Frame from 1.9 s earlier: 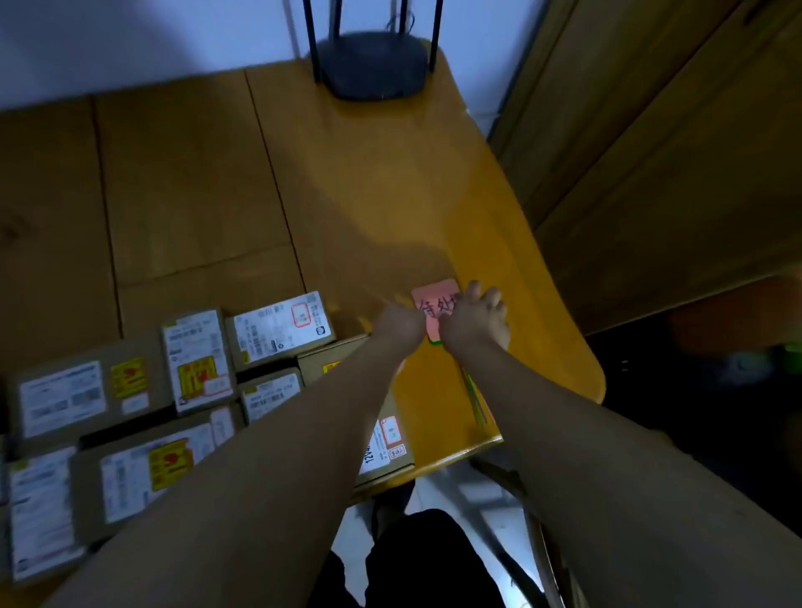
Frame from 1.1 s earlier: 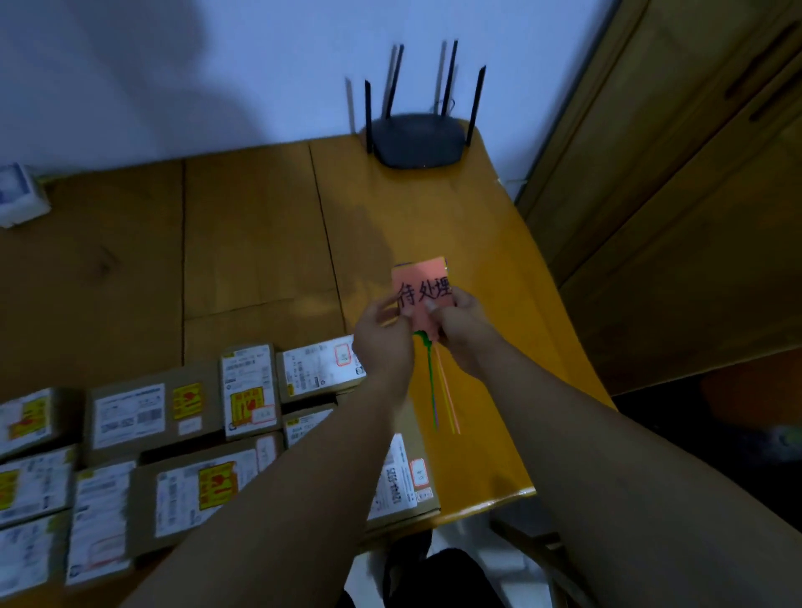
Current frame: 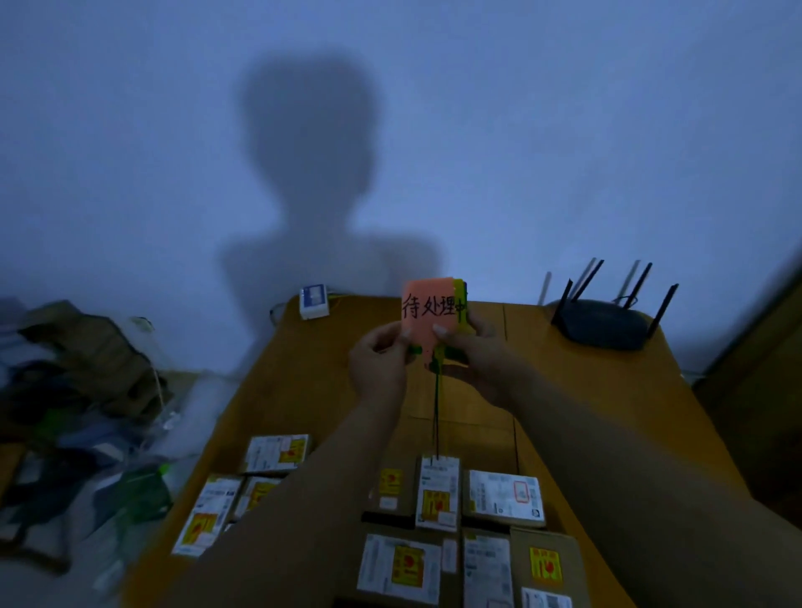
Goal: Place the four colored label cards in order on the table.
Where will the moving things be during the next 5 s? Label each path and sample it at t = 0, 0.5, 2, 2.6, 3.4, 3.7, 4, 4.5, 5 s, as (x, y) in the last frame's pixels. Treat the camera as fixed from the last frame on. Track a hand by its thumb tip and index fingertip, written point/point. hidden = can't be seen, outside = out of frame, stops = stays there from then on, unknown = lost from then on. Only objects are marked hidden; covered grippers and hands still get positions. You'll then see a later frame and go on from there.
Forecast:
pink label card: (427, 308) (325, 314) (287, 349) stops
yellow label card: (459, 305) (343, 312) (334, 359) (366, 349) (392, 362) stops
green label card: hidden hidden hidden hidden (434, 369) (442, 374) (446, 364) (472, 362) (515, 372)
purple label card: hidden hidden (340, 353) (375, 345) (449, 363) (457, 368) (461, 359) (490, 355) (569, 377)
left hand: (407, 334)/(402, 325) (291, 332)/(290, 323) (284, 365)/(284, 354) (346, 363)/(342, 361) (377, 372)/(375, 371) (378, 374)/(377, 373) (387, 380)/(392, 367) (449, 362)/(450, 365) (500, 378)/(499, 380)
right hand: (434, 333)/(435, 315) (314, 324)/(319, 316) (325, 362)/(328, 356) (360, 354)/(363, 349) (444, 369)/(444, 364) (452, 373)/(453, 369) (455, 365)/(455, 360) (485, 361)/(485, 357) (569, 375)/(569, 374)

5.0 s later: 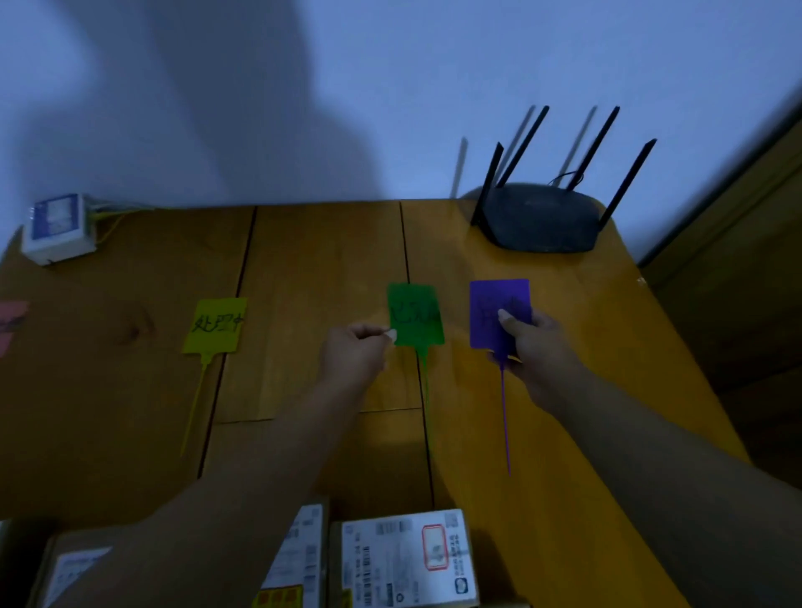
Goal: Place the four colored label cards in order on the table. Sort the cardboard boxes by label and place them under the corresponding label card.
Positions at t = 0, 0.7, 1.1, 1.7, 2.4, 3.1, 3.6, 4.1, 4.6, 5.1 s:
purple label card: (500, 313) (513, 327) (551, 316) (574, 328) (567, 332) stops
small cardboard box with white label: (403, 560) (403, 560) (403, 560) (403, 560) (403, 560) (414, 531) (277, 478) (174, 471) (603, 422) (658, 404)
left hand: (391, 330)/(389, 334) (411, 341)/(402, 320) (519, 325)/(514, 324) (555, 336)/(552, 342) (473, 425)/(479, 415) outside/(396, 485) (150, 579)/(158, 421) outside (579, 446)/(554, 409) (660, 430)/(680, 407)
right hand: (500, 311)/(499, 307) (520, 326)/(514, 322) (576, 311)/(552, 308) (595, 344)/(596, 334) (488, 422)/(482, 415) (422, 523)/(427, 488) outside/(284, 514) outside/(190, 500) (659, 473)/(646, 439) (690, 423)/(678, 418)

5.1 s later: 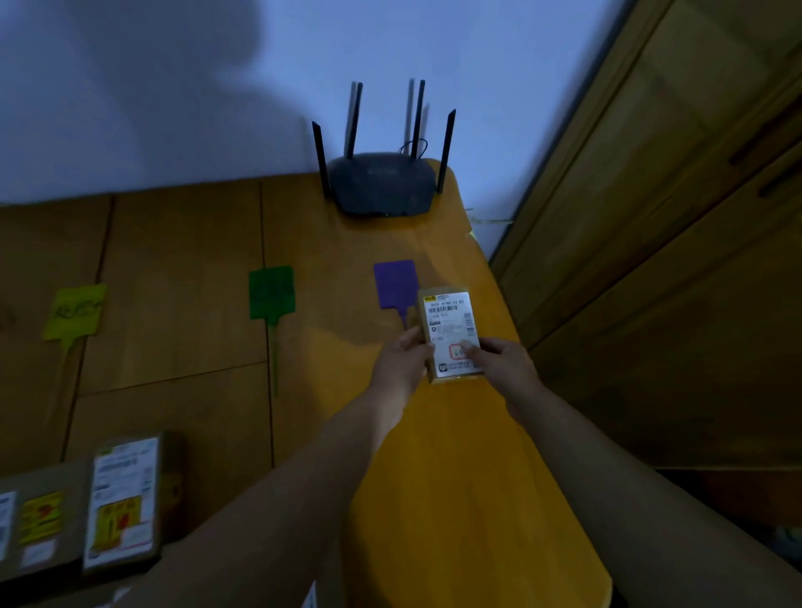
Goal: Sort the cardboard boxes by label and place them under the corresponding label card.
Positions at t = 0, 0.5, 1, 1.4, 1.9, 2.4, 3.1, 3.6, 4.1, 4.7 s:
flat cardboard power adapter box: (299, 598) (299, 598) (299, 598) (299, 594) (314, 573) (325, 531) (81, 372) outside (49, 372) (429, 423)
small cardboard box with white label: outside outside outside outside (232, 587) (232, 556) outside outside outside (253, 392)
left hand: (432, 353)/(445, 333) (405, 351)/(406, 330) (168, 534)/(184, 491) outside/(180, 582) outside/(210, 521) (224, 593)/(163, 489) outside outside outside (217, 388)/(205, 340)
right hand: (462, 344)/(464, 343) (435, 334)/(445, 324) (221, 507)/(239, 477) (266, 607)/(327, 518) outside/(347, 548) (332, 546)/(354, 508) (36, 505)/(94, 424) outside/(150, 335) (140, 450)/(170, 397) (494, 460)/(510, 449)

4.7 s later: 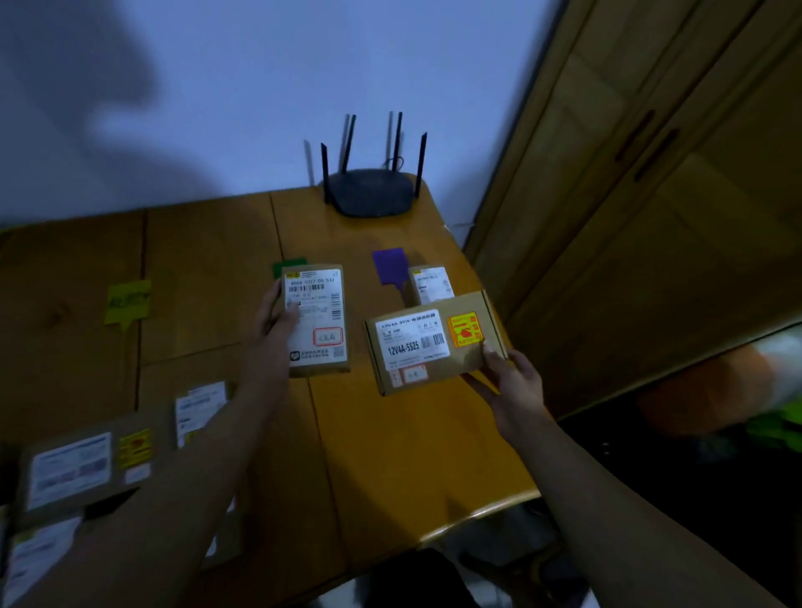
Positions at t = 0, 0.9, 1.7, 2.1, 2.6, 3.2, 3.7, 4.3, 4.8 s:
flat cardboard power adapter box: (435, 341) (473, 350) (482, 349) stops
small cardboard box with white label: (315, 318) (336, 328) (274, 297) (311, 318) (320, 312) stops
small cardboard box with yellow fragile sticker: (202, 412) (202, 412) (202, 412) (202, 412) (202, 412) (202, 412) (205, 426) (146, 353) (126, 298)
left hand: (297, 308)/(283, 280) (319, 321)/(305, 298) (236, 291)/(235, 272) (293, 343)/(287, 322) (308, 334)/(298, 311) (171, 398)/(165, 380) (167, 432)/(170, 417) (88, 377)/(82, 342) (41, 330)/(27, 285)
right hand: (482, 351)/(492, 349) (519, 346)/(535, 350) (287, 293)/(294, 273) (319, 311)/(327, 308) (329, 307)/(332, 305) (176, 387)/(184, 378) (226, 411)/(235, 410) (149, 361)/(169, 355) (137, 313)/(167, 299)

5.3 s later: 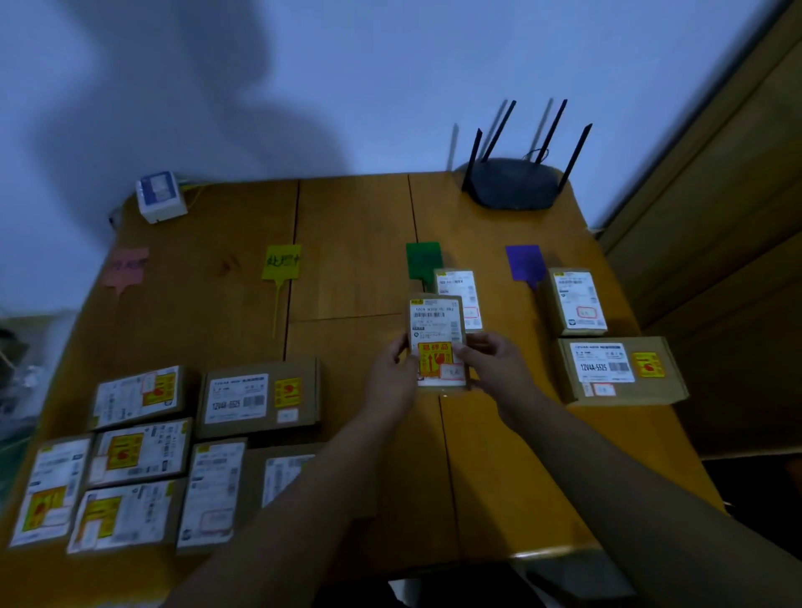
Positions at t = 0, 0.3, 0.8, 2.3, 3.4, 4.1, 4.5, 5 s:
small cardboard box with yellow fragile sticker: (437, 341) (471, 378) (463, 370) stops
long cardboard box with yellow fragile sticker: (291, 476) (291, 476) (291, 476) (226, 237) (528, 263) (513, 343) stops
left hand: (415, 348)/(413, 331) (454, 385)/(449, 371) (423, 378)/(410, 351) (161, 264)/(182, 223) (496, 276)/(498, 255) (456, 380)/(445, 354) (424, 365)/(402, 343) (224, 481)/(196, 451)
right hand: (455, 345)/(458, 341) (484, 378)/(488, 375) (464, 358)/(472, 346) (272, 290)/(301, 248) (555, 286)/(555, 272) (532, 348)/(529, 348) (517, 324)/(532, 291) (273, 390)/(314, 353)

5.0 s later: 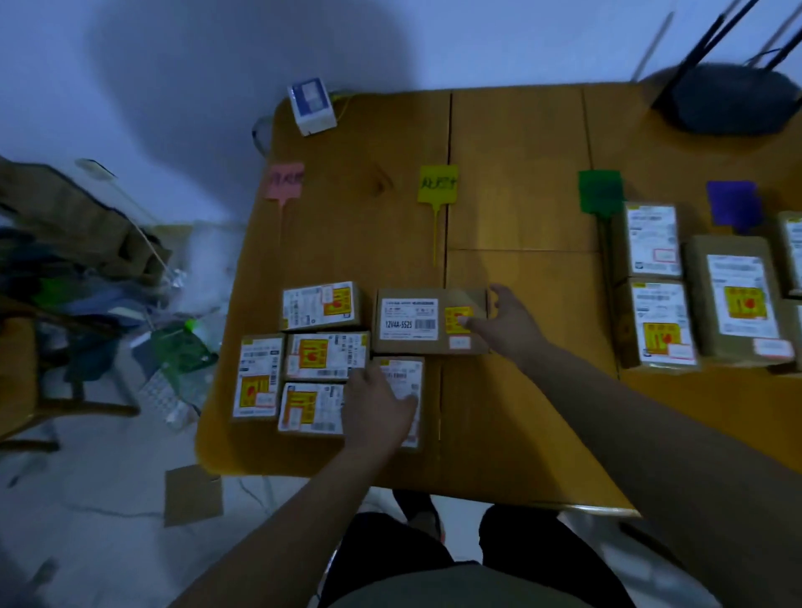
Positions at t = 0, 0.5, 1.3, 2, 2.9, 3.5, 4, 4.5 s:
flat cardboard power adapter box: (430, 321) (433, 320) (515, 204) (558, 89) (522, 182) (502, 225) (500, 223) (497, 229)
small cardboard box with white label: (399, 399) (415, 391) (394, 263) (377, 126) (411, 212) (443, 272) (451, 297) (460, 307)
left hand: (415, 396)/(381, 364) (442, 412)/(387, 376) (414, 276)/(381, 235) (362, 139)/(340, 76) (399, 218)/(371, 188) (433, 273)/(403, 249) (440, 299)/(414, 274) (448, 305)/(424, 281)
right hand: (459, 317)/(492, 285) (449, 326)/(483, 315) (556, 215)/(574, 197) (625, 111)/(642, 79) (593, 185)/(584, 184) (551, 221)/(549, 223) (552, 223)/(553, 219) (550, 232)/(548, 220)

